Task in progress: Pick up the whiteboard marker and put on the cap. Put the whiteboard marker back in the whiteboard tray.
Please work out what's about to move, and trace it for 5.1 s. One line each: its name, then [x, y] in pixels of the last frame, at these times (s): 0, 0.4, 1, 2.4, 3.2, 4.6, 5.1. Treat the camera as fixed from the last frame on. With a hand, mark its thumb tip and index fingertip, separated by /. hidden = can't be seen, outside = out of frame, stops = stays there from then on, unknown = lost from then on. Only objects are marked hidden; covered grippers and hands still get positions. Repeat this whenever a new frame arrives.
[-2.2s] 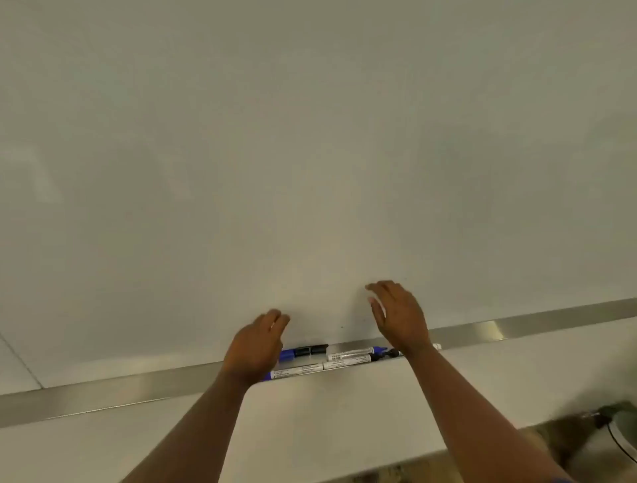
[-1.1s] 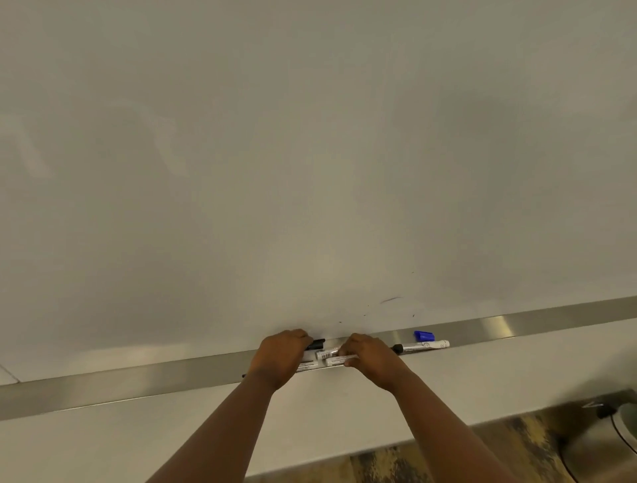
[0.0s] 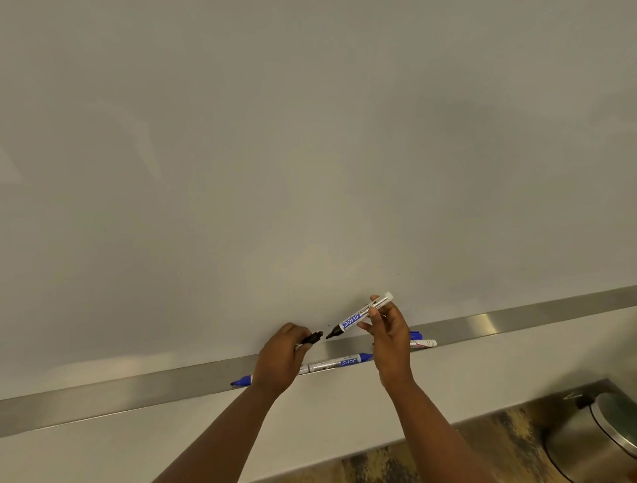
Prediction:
black marker with blue-lettered white barrel: [359, 315] [352, 317] [306, 340] [246, 353] [251, 379] [265, 380] [265, 380]
blue marker with white barrel: [300, 370] [300, 370] [300, 370] [264, 379] [320, 343] stops
black marker cap: [313, 339] [311, 335] [280, 335] [211, 365] [217, 387] [226, 387] [226, 387]
blue marker cap: [271, 358] [271, 358] [271, 358] [271, 358] [271, 358] [281, 348] [283, 346]
left hand: [308, 338]/[310, 333] [305, 335]/[312, 328] [275, 314]/[279, 332] [218, 361]/[228, 352] [225, 376]/[225, 371] [286, 348]/[285, 340] [287, 348]/[287, 342]
right hand: [371, 307]/[370, 295] [363, 308]/[362, 297] [316, 331]/[311, 329] [284, 367]/[280, 362] [338, 345]/[329, 329] [337, 336]/[329, 330] [335, 333]/[325, 328]

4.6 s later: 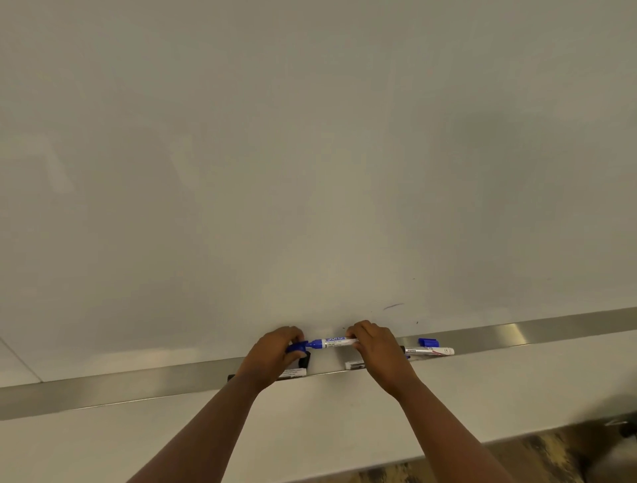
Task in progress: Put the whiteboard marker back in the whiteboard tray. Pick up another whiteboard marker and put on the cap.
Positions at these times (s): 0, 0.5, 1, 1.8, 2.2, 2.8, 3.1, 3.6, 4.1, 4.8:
blue marker with white barrel: [334, 343] [331, 343] [329, 345] [331, 340] [323, 331] [310, 336] [286, 337] [288, 352] [314, 363] [314, 363]
black marker cap: [304, 361] [304, 361] [304, 361] [304, 361] [304, 361] [304, 361] [304, 359] [329, 352] [342, 341] [336, 335]
blue marker cap: [297, 348] [299, 346] [299, 347] [300, 342] [292, 335] [284, 340] [261, 347] [262, 357] [264, 360] [266, 363]
left hand: [302, 348]/[301, 341] [303, 348]/[302, 342] [304, 351]/[307, 341] [305, 352]/[307, 336] [296, 337]/[292, 340] [284, 341]/[284, 341] [258, 349]/[261, 349] [259, 362]/[263, 357] [290, 348]/[291, 338] [329, 333]/[330, 330]
right hand: [351, 339]/[344, 332] [349, 336]/[340, 330] [335, 339]/[332, 336] [337, 339]/[334, 340] [329, 329]/[324, 329] [335, 317]/[329, 332] [318, 359]/[303, 352] [331, 354]/[325, 354] [342, 348]/[341, 345] [395, 334]/[386, 324]

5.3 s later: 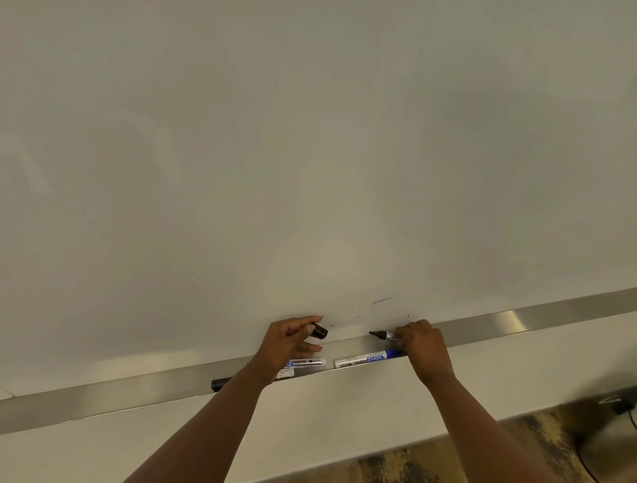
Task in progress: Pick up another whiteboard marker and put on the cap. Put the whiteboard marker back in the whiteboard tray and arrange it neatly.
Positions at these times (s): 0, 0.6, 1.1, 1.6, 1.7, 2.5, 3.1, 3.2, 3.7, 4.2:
black marker with red-striped barrel: [392, 336] [355, 317] [345, 332] [337, 337] [336, 338] [317, 340] [320, 348] stops
black marker cap: [317, 332] [321, 339] [305, 344] [296, 355] [294, 358] [293, 343] [302, 346] [303, 346] [290, 351] [294, 354]
left hand: [313, 327]/[322, 315] [316, 335]/[312, 333] [302, 332]/[306, 343] [300, 340]/[305, 347] [300, 346]/[305, 349] [301, 348]/[302, 349] [303, 350]/[295, 355] [305, 350]/[296, 354] [283, 361]/[295, 345] [295, 354]/[296, 348]
right hand: [406, 346]/[400, 340] [357, 321]/[358, 310] [347, 334]/[346, 323] [344, 334]/[337, 324] [343, 334]/[336, 323] [321, 334]/[316, 322] [322, 340]/[325, 349] [324, 340]/[327, 346] [402, 321]/[399, 320] [426, 344]/[415, 338]

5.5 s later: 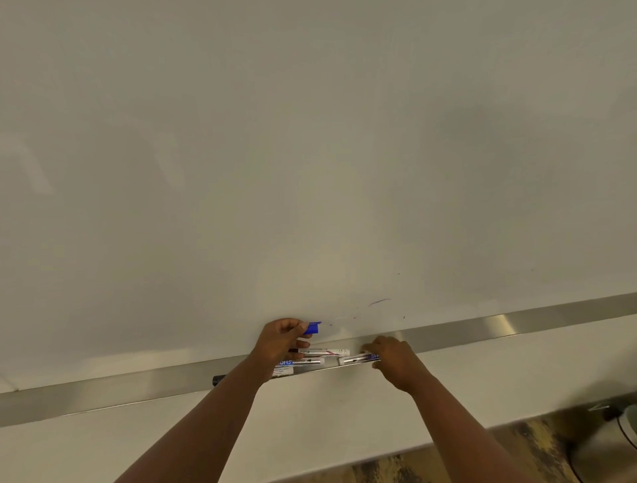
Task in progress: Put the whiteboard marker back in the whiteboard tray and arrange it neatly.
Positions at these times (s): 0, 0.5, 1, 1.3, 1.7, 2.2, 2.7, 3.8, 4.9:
blue marker with white barrel: [362, 358] [368, 316] [344, 329] [332, 337] [319, 340] [298, 340] [305, 346] [320, 365] [323, 364]
blue marker cap: [311, 328] [299, 320] [301, 325] [292, 326] [293, 328] [288, 319] [290, 329] [307, 367] [306, 368]
left hand: [305, 322]/[310, 326] [293, 316]/[300, 319] [293, 317]/[302, 322] [286, 318]/[301, 323] [293, 313]/[298, 328] [283, 300]/[288, 314] [295, 323]/[300, 322] [257, 355]/[262, 355] [256, 358]/[261, 353]
right hand: [373, 360]/[360, 345] [360, 315]/[364, 307] [335, 317]/[341, 309] [326, 326]/[331, 319] [321, 326]/[334, 308] [317, 330]/[327, 320] [326, 332]/[321, 335] [343, 347]/[333, 344] [307, 363]/[304, 350]

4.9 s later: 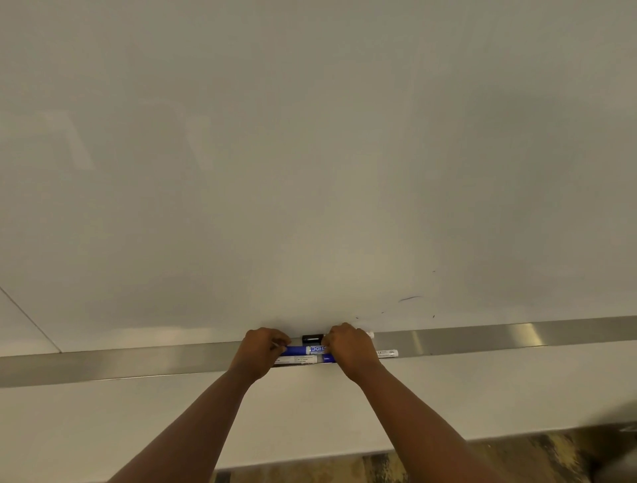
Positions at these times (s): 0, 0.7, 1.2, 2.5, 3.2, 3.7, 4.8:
blue marker with white barrel: [317, 350] [361, 348] [361, 353] [364, 347] [364, 347] [364, 347] [355, 350]
black marker with red-striped barrel: [335, 338] [335, 338] [335, 338] [326, 347] [294, 340] [279, 351] [292, 354]
blue marker with white barrel: [381, 355] [381, 355] [381, 355] [381, 355] [381, 355] [381, 355] [355, 359]
black marker cap: [313, 340] [313, 340] [313, 340] [308, 349] [276, 341] [258, 353] [266, 355]
blue marker cap: [295, 351] [341, 346] [337, 350] [331, 350] [331, 350] [331, 350] [337, 350]
left hand: [281, 343]/[286, 339] [280, 346]/[288, 343] [275, 347]/[285, 348] [264, 358]/[270, 354] [265, 352]/[266, 338] [239, 352]/[254, 343] [254, 351]/[273, 347]
right hand: [331, 354]/[328, 340] [367, 350]/[369, 335] [359, 352]/[362, 335] [338, 349]/[332, 336] [305, 338]/[300, 339] [287, 351]/[279, 341] [355, 354]/[354, 335]

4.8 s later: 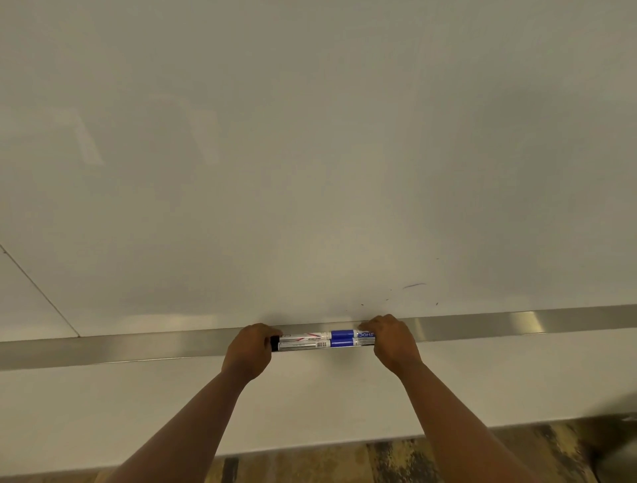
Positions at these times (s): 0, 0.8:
left hand: [263, 336]/[281, 333] [265, 329]/[281, 307]
right hand: [359, 339]/[359, 322] [359, 332]/[358, 307]

